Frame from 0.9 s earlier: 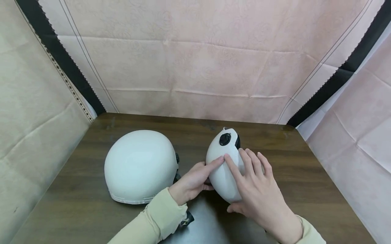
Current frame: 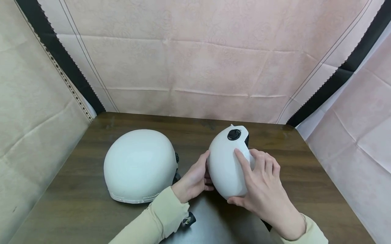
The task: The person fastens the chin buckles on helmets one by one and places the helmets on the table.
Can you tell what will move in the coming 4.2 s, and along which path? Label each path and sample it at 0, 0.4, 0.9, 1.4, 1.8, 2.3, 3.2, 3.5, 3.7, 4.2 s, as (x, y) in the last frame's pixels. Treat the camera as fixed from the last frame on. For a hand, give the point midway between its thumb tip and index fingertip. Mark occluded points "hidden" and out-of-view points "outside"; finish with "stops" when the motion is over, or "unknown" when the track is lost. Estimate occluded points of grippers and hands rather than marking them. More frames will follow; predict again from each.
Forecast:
white helmet: (231, 163) (234, 161) (239, 160) (243, 161) (246, 162) (248, 162) stops
left hand: (211, 155) (211, 153) (212, 153) (214, 155) (217, 155) (219, 156) stops
right hand: (231, 177) (235, 175) (241, 172) (246, 171) (251, 170) (251, 169) (259, 169) (261, 169) (264, 169) (267, 165)

